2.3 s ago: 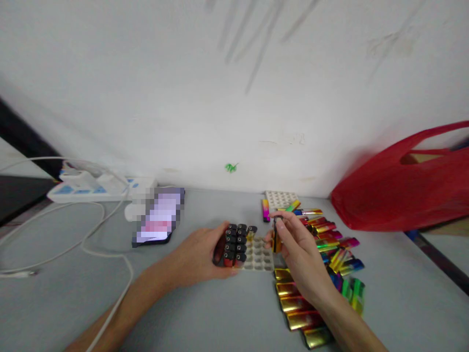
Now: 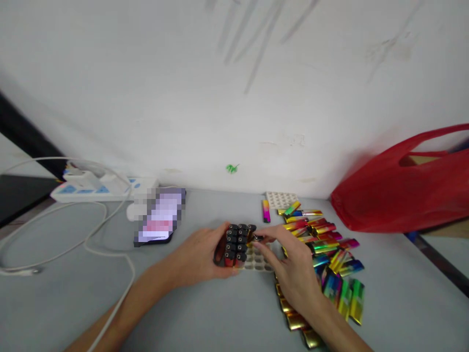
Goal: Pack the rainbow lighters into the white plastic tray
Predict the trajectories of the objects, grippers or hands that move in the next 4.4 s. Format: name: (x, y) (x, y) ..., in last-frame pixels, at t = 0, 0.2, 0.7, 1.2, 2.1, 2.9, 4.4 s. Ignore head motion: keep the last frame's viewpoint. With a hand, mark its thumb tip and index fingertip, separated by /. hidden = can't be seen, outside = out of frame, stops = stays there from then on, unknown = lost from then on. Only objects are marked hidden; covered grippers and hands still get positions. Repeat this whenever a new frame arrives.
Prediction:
left hand: (238, 273)/(232, 248) (238, 272)/(232, 247) (238, 271)/(231, 247) (239, 271)/(231, 247) (240, 276)/(232, 247) (244, 275)/(244, 237) (241, 273)/(241, 239)
right hand: (256, 243)/(253, 236) (263, 239)/(250, 228) (257, 244)/(243, 227) (258, 243)/(244, 227) (258, 242)/(252, 226) (258, 243)/(250, 226) (263, 239)/(260, 235)

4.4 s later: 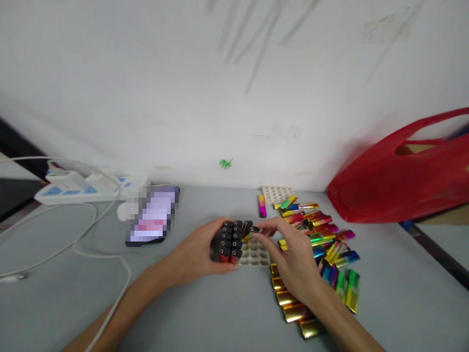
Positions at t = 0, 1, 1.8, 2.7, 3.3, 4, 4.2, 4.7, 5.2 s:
pink and yellow lighter: (262, 205) (262, 205) (262, 205) (256, 216) (263, 213) (266, 222) (263, 222) (280, 228) (276, 228)
right hand: (257, 234)/(255, 230) (253, 241)/(241, 224) (259, 234)/(251, 209) (267, 230)/(258, 230) (269, 229)/(262, 229) (266, 224)/(262, 221) (269, 221)/(267, 217) (276, 212)/(263, 212) (277, 211)/(270, 236)

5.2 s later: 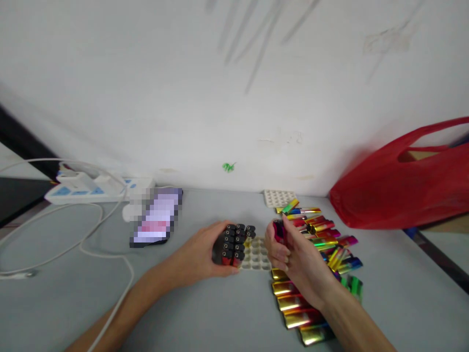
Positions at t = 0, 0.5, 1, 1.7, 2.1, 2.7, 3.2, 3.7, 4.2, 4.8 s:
pink and yellow lighter: (279, 232) (285, 238) (279, 239) (271, 243) (250, 244) stops
red and gold lighter: hidden (293, 224) (293, 224) (293, 224) (293, 224) (293, 224) (292, 224) (269, 227) (265, 229) (265, 225)
right hand: (281, 215)/(272, 240) (278, 225)/(291, 254) (273, 224)/(286, 255) (269, 225)/(265, 239) (251, 244)/(244, 239) (251, 246)/(247, 244) (282, 227)/(281, 215) (284, 232)/(276, 227) (273, 233)/(272, 232) (270, 228)/(266, 225)

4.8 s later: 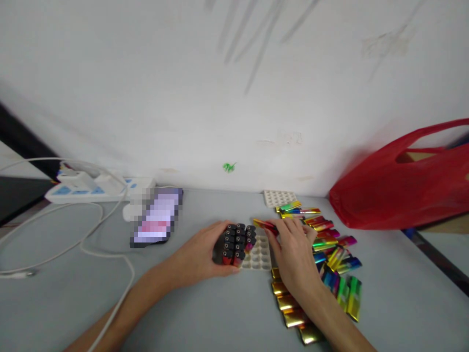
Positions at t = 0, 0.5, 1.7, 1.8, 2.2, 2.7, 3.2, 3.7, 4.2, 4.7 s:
red and gold lighter: (265, 225) (273, 227) (287, 233) (288, 232) (287, 233) (291, 234) (281, 231) (275, 238) (257, 248) (251, 249)
right hand: (270, 229)/(265, 225) (274, 222)/(273, 225) (288, 213)/(290, 249) (287, 216)/(293, 251) (286, 219)/(295, 250) (286, 225)/(296, 251) (284, 215)/(273, 230) (279, 217)/(269, 231) (257, 240)/(249, 234) (252, 251)/(243, 240)

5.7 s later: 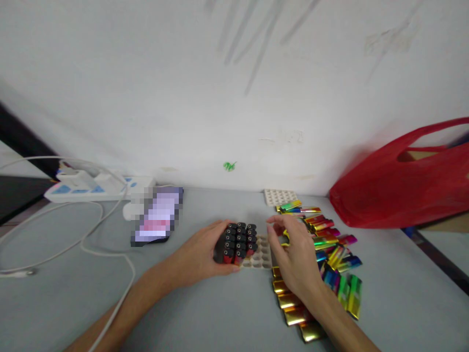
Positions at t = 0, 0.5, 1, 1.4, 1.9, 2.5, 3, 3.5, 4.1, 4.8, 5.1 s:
gold and silver lighter: (289, 231) (285, 231) (272, 229) (266, 226) (267, 227) (265, 225) (271, 223) (277, 225) (290, 228) (291, 226) (282, 226)
right hand: (271, 228)/(267, 226) (280, 232)/(283, 226) (282, 234)/(272, 230) (268, 230)/(262, 221) (269, 223)/(264, 223) (273, 218)/(261, 219) (275, 217)/(264, 220) (279, 215)/(271, 235) (293, 207)/(297, 247) (293, 208)/(296, 244) (281, 214)/(276, 236)

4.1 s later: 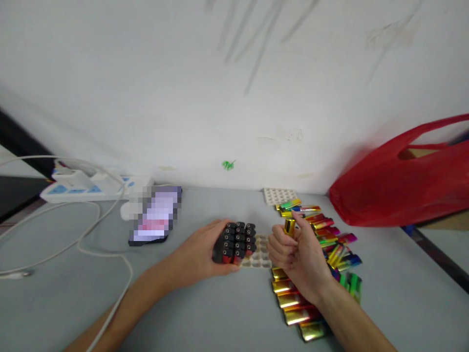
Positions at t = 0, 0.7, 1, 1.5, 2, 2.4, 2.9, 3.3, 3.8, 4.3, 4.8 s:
gold and silver lighter: (289, 228) (291, 225) (281, 225) (281, 226) (281, 233) (264, 223) (283, 230) (280, 228) (285, 234) (291, 229) (280, 230)
right hand: (292, 206)/(297, 246) (292, 207)/(296, 243) (280, 214)/(276, 235) (287, 211)/(276, 240) (287, 210)/(267, 229) (266, 230)/(260, 219) (273, 218)/(265, 228) (280, 214)/(266, 227) (281, 216)/(291, 252) (286, 217)/(297, 247) (282, 214)/(276, 235)

